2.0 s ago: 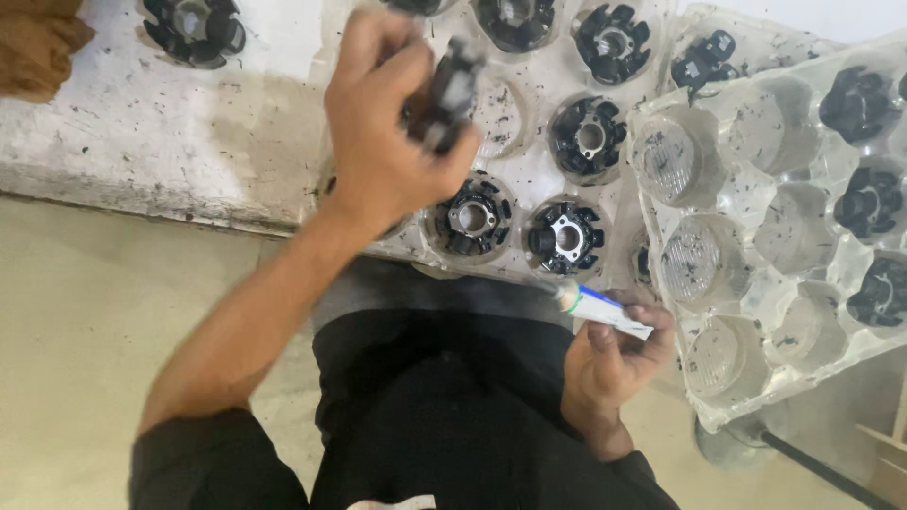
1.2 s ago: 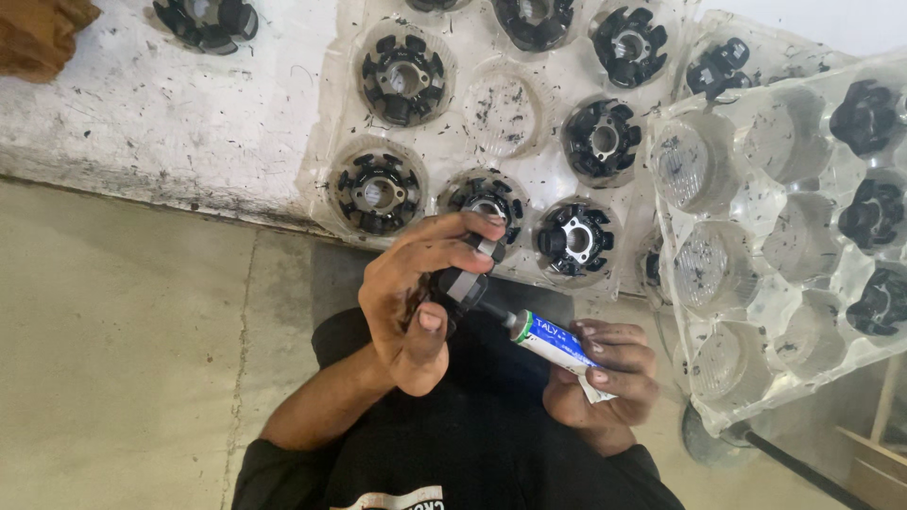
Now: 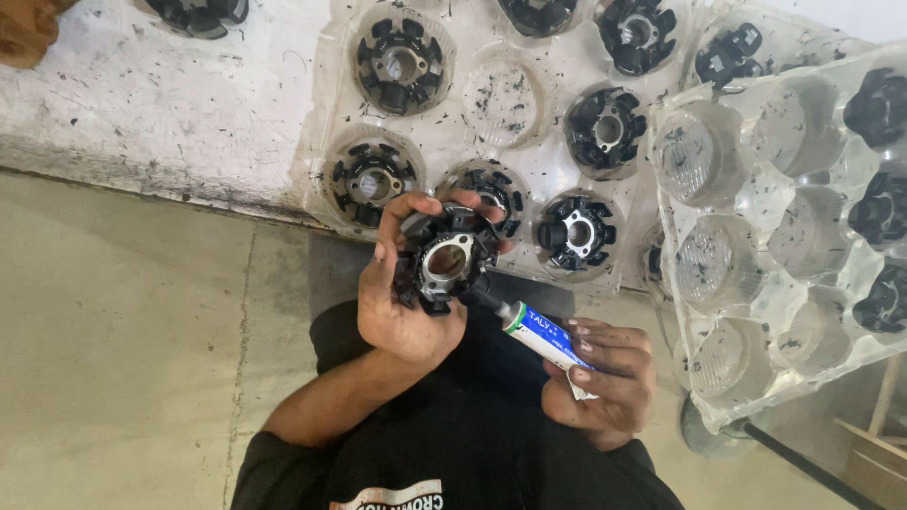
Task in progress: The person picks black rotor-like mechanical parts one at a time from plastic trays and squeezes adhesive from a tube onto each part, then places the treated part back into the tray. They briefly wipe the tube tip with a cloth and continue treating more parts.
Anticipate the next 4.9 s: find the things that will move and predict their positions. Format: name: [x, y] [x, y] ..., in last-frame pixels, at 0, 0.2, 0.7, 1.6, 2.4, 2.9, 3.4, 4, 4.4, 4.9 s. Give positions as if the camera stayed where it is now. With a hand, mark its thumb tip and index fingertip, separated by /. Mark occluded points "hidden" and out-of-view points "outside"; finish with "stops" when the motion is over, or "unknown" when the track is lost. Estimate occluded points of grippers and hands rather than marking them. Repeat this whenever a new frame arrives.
blue and white adhesive tube: [546, 337] [564, 334] [555, 327] [671, 311] [565, 320] [549, 342] [541, 343] [545, 345] [561, 338] [560, 340]
black rotor with metal hub: [448, 259] [452, 256] [458, 252] [524, 96] [511, 102] stops
black rotor with metal hub: [483, 197] [483, 197] [483, 197] [483, 197] [416, 230] [452, 277] [466, 276] [459, 272] [467, 270] [467, 266]
left hand: [377, 250]/[435, 220] [392, 242]/[442, 200] [399, 230]/[452, 199] [495, 169]/[506, 166] [368, 230]/[407, 186] [419, 305]/[454, 245] [432, 284]/[471, 245] [407, 267]/[452, 237] [410, 247]/[460, 215] [409, 239]/[464, 217]
right hand: [542, 361]/[581, 368] [576, 350]/[612, 366] [555, 343]/[590, 360] [689, 333]/[715, 331] [572, 339]/[615, 330] [557, 360]/[596, 370] [536, 361]/[574, 376] [539, 365]/[578, 380] [561, 355]/[602, 376] [551, 364]/[598, 380]

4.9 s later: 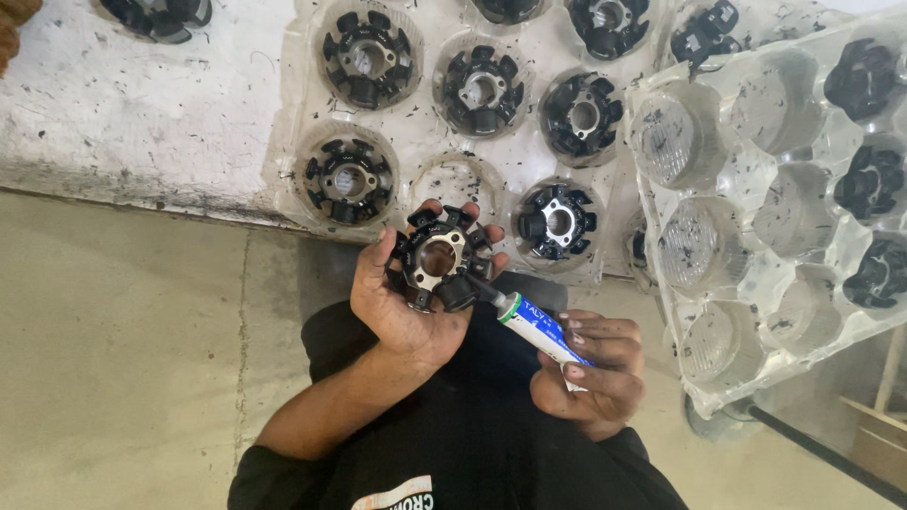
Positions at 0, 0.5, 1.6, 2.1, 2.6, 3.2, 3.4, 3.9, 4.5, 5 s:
blue and white adhesive tube: [540, 329] [651, 326] [598, 326] [555, 329] [538, 346] [535, 344] [539, 345] [538, 344] [547, 334] [553, 331]
black rotor with metal hub: [439, 258] [462, 209] [455, 193] stops
black rotor with metal hub: [557, 221] [557, 221] [419, 234] [433, 233] [455, 282] [454, 271] [452, 273] [443, 266] [450, 265] [454, 259]
left hand: [378, 233]/[435, 209] [454, 179]/[472, 158] [412, 256]/[396, 191] [365, 226]/[416, 174] [425, 308]/[463, 254] [426, 292]/[469, 249] [421, 289]/[464, 247] [372, 254]/[428, 218] [392, 243]/[445, 208] [396, 235]/[454, 211]
right hand: [532, 354]/[578, 367] [660, 349]/[696, 356] [602, 341]/[646, 339] [565, 343]/[607, 344] [536, 359]/[577, 378] [531, 366]/[562, 381] [534, 364]/[567, 380] [533, 368]/[573, 377] [540, 353]/[573, 373] [553, 346]/[587, 363]

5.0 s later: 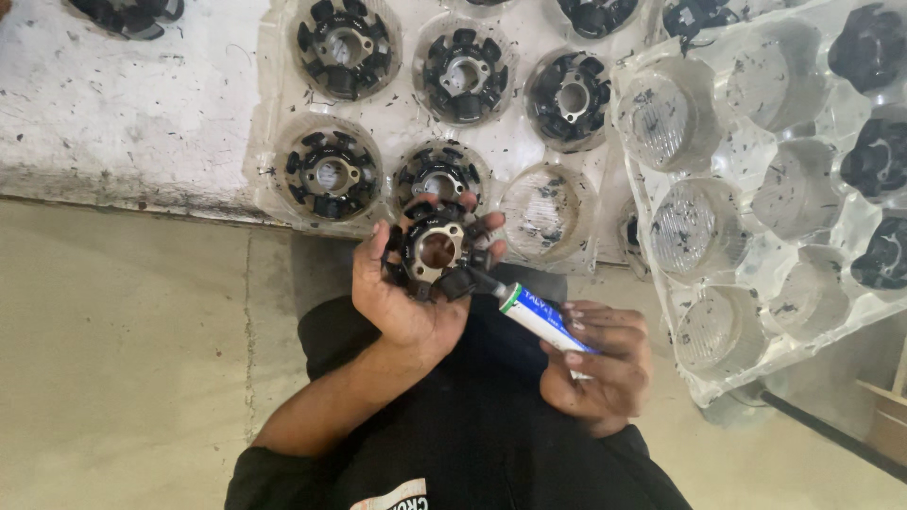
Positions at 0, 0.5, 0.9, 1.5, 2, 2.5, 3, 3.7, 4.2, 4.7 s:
blue and white adhesive tube: [541, 320] [688, 345] [705, 338] [611, 290] [576, 293] [527, 337] [526, 335] [549, 335] [537, 331] [564, 326]
black rotor with metal hub: [438, 249] [560, 224] [539, 216] stops
black rotor with metal hub: [571, 96] [571, 96] [571, 96] [506, 292] [416, 196] [423, 266] [430, 254] [423, 249] [433, 245] [446, 229]
left hand: [374, 226]/[435, 199] [559, 203]/[569, 192] [591, 156]/[565, 102] [545, 344]/[499, 282] [349, 228]/[416, 115] [400, 289]/[438, 231] [394, 263]/[437, 226] [356, 235]/[409, 186] [372, 220]/[426, 191] [387, 201]/[450, 176]
right hand: [542, 336]/[576, 352] [699, 370]/[733, 384] [715, 360]/[743, 374] [626, 314]/[649, 301] [573, 315]/[618, 311] [526, 350]/[565, 371] [523, 346]/[556, 374] [553, 342]/[589, 372] [524, 359]/[567, 371] [574, 344]/[612, 365]

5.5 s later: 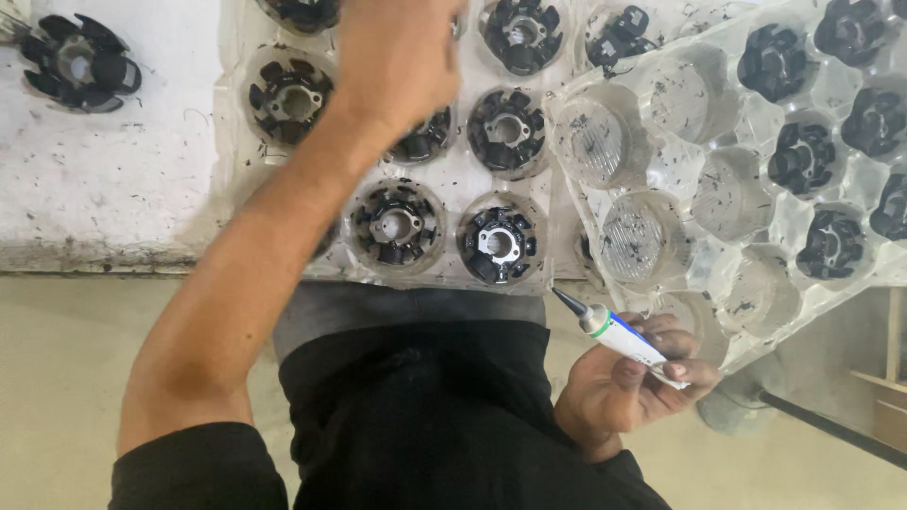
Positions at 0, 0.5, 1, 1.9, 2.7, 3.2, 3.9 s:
blue and white adhesive tube: [626, 341] [582, 313] [536, 292] [483, 352] [478, 349] [481, 346] [489, 340]
black rotor with metal hub: [300, 9] outside [387, 260] [349, 295] [353, 288] [352, 282] [376, 273]
left hand: [435, 40]/[438, 27] [370, 0]/outside [404, 317]/[352, 221] [317, 315]/[367, 269] [295, 290]/[374, 251] [282, 267]/[351, 236] [310, 247]/[373, 219]
right hand: [634, 358]/[670, 367] [592, 333]/[629, 333] [550, 305]/[571, 288] [485, 359]/[520, 384] [481, 365]/[500, 388] [479, 367]/[503, 382] [483, 360]/[517, 374]

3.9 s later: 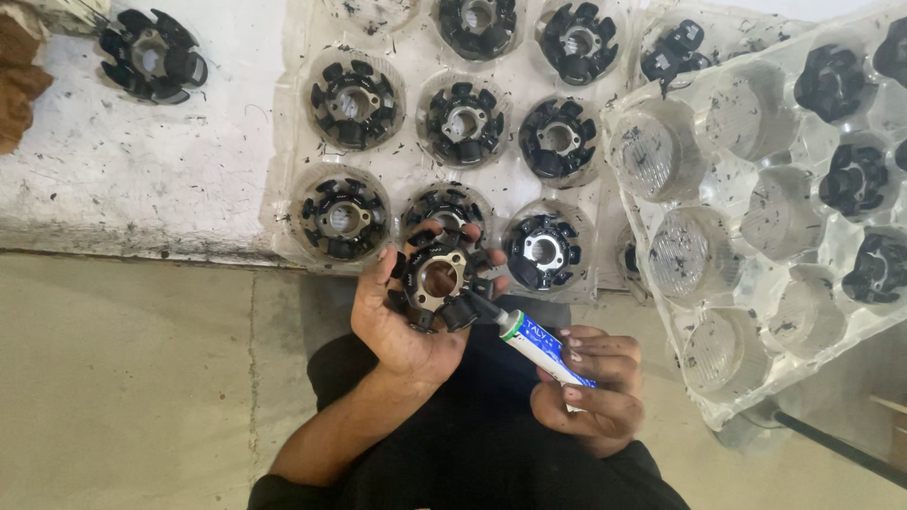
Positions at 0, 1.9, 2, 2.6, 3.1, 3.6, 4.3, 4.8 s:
blue and white adhesive tube: [541, 350] [582, 289] [591, 284] [555, 303] [546, 336] [546, 354] [538, 352] [538, 346]
black rotor with metal hub: [439, 279] outside stops
black rotor with metal hub: hidden hidden outside [381, 239] [410, 287] [447, 296] [448, 284] [437, 273]
right hand: [533, 369]/[573, 386] [593, 303]/[625, 308] [602, 300]/[634, 299] [561, 323]/[602, 310] [550, 346]/[591, 356] [545, 359]/[591, 385] [538, 368]/[565, 387] [541, 358]/[573, 377]

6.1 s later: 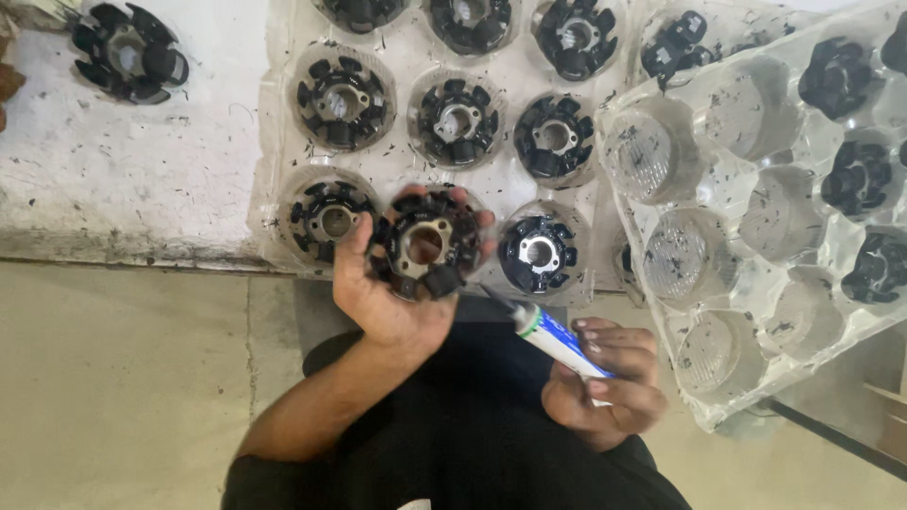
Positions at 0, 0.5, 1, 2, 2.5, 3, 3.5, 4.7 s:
blue and white adhesive tube: [558, 343] [559, 305] [570, 280] [529, 318] [510, 353] [511, 347] [512, 337] [575, 331]
black rotor with metal hub: [468, 16] [468, 16] [468, 16] [329, 229] [400, 289] [407, 283] [401, 269] [432, 205]
right hand: [558, 356]/[600, 376] [564, 318]/[603, 334] [577, 293]/[609, 305] [531, 332]/[580, 336] [511, 362]/[542, 386] [518, 356]/[536, 380] [524, 347]/[543, 368] [573, 336]/[613, 362]

